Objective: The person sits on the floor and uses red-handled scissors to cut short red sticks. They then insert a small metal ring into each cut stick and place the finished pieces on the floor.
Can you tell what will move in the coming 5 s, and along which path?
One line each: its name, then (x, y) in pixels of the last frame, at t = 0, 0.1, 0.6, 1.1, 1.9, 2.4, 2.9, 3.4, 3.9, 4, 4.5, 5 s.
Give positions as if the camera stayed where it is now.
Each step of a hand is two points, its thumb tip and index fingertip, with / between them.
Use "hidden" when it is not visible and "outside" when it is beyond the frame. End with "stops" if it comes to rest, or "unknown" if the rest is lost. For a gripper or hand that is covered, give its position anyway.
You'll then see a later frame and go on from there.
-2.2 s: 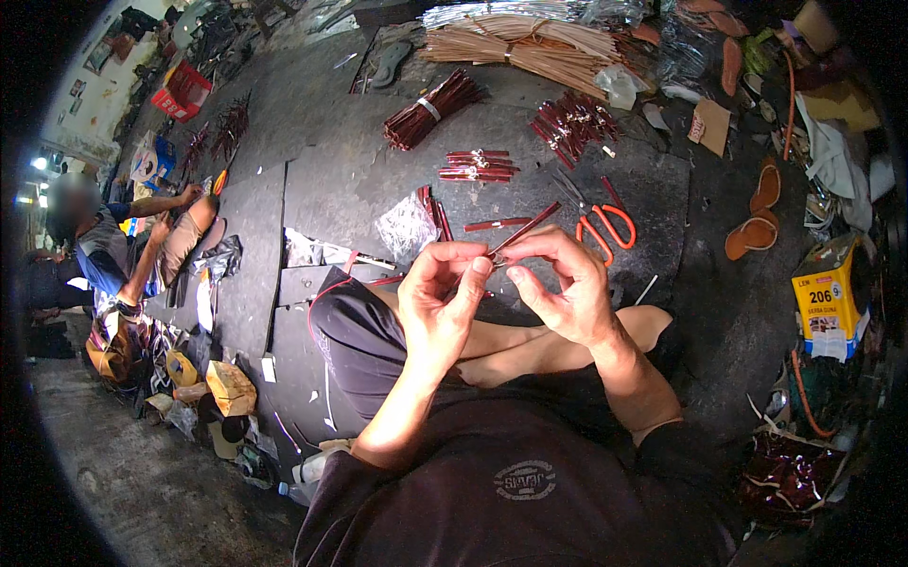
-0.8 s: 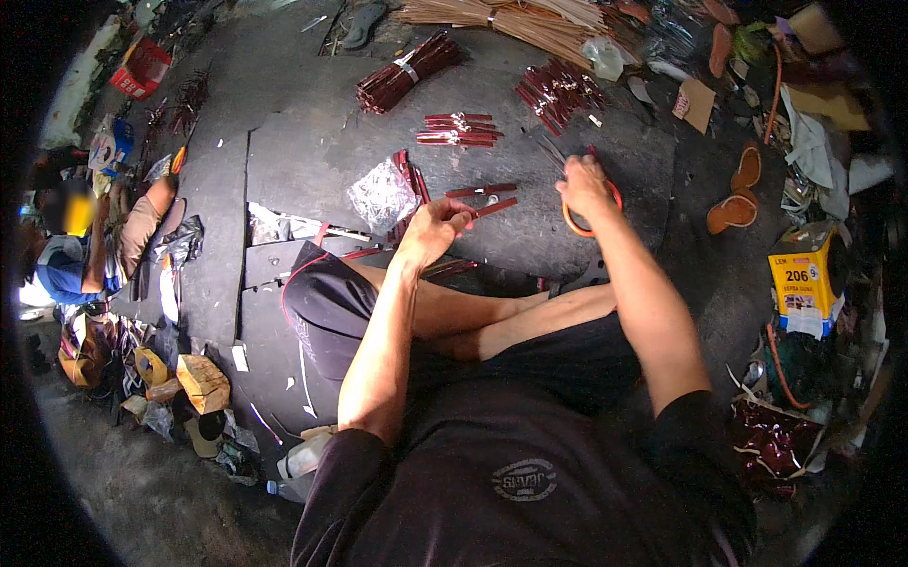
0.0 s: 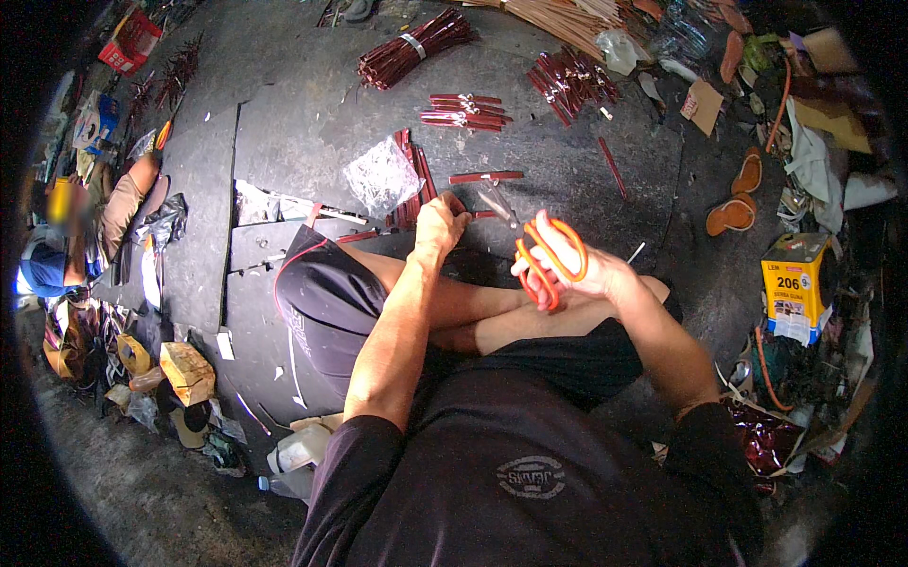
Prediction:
red-handled scissors: (531, 247) (530, 248) (523, 254) (522, 252) (510, 227) (512, 242) (586, 204) (597, 198) stops
short dark red strip: (481, 214) (480, 214) (484, 214) (485, 214) (487, 210) (486, 211) (485, 228) (456, 258) (517, 264) (526, 265) (556, 273) (543, 273)
left hand: (469, 217)/(459, 211) (469, 216)/(459, 211) (470, 217)/(457, 211) (470, 216)/(456, 212) (472, 218)/(461, 212) (475, 212)/(466, 207) (462, 231)/(459, 222) (446, 220)/(443, 230) (507, 219)/(503, 224) (504, 213)/(504, 218) (509, 219)/(511, 224) (501, 220)/(505, 222)
right hand: (545, 214)/(521, 276) (545, 218)/(521, 284) (540, 222)/(517, 290) (540, 217)/(517, 288) (523, 179)/(513, 268) (518, 200)/(518, 274) (584, 209)/(599, 198) (492, 185)/(491, 172) (524, 242)/(523, 210) (530, 248)/(535, 207) (550, 252)/(558, 225) (552, 253)/(555, 235)

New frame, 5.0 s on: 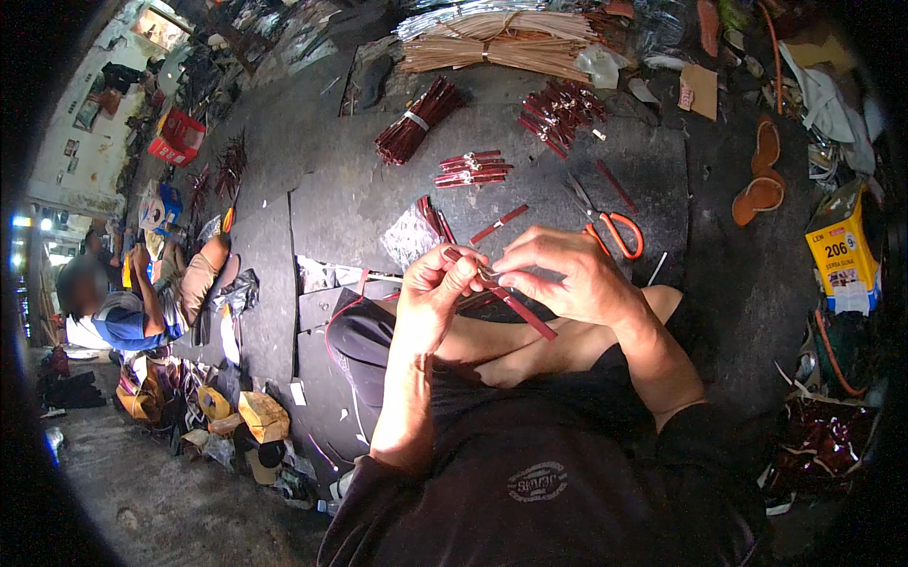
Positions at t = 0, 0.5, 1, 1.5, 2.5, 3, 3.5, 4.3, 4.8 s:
short dark red strip: (511, 301) (500, 270) (502, 276) (502, 279) (499, 282) (494, 278) (521, 314) (503, 321) (492, 279)
left hand: (469, 263)/(478, 264) (489, 276)/(493, 259) (495, 284)/(497, 267) (493, 280)/(495, 266) (483, 279)/(490, 268) (480, 282)/(488, 269) (483, 287)/(492, 276) (494, 306)/(500, 298) (475, 277)/(487, 268)
right hand: (512, 282)/(505, 266) (514, 272)/(507, 250) (521, 271)/(517, 260) (520, 278)/(510, 265) (515, 287)/(506, 272) (511, 284)/(495, 258) (514, 289)/(505, 273) (516, 305)/(514, 299) (512, 285)/(504, 266)

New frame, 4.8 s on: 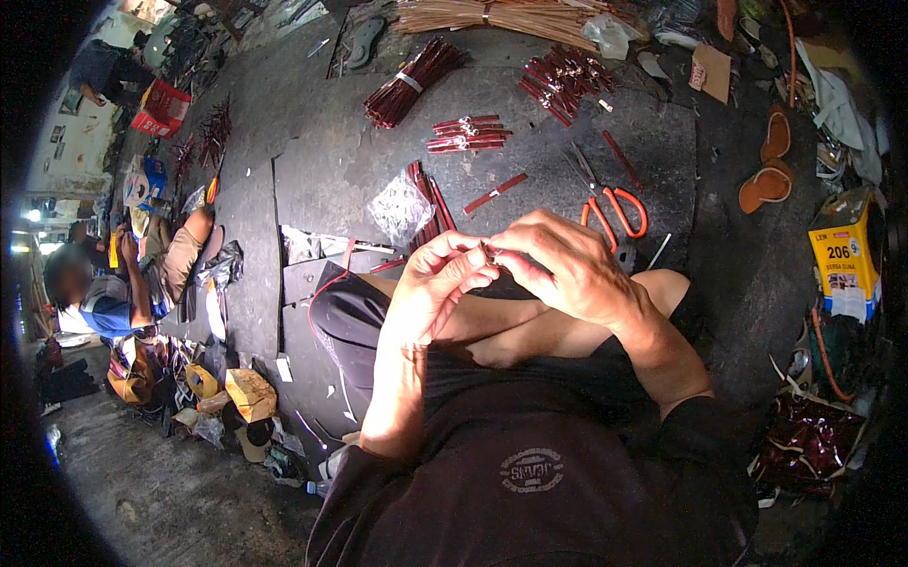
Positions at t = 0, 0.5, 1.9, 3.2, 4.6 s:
short dark red strip: (490, 257) (496, 258) (502, 209) (473, 227) (481, 221)
small metal ring: hidden (497, 245) (495, 243) (489, 229) (481, 228)
left hand: (471, 254)/(484, 243) (479, 253)/(489, 245) (427, 217)/(448, 200) (492, 253)/(458, 204) (482, 250)/(462, 217)
right hand: (513, 264)/(505, 244) (518, 261)/(513, 247) (518, 244)/(517, 234) (511, 240)/(512, 229) (499, 245)/(495, 230)

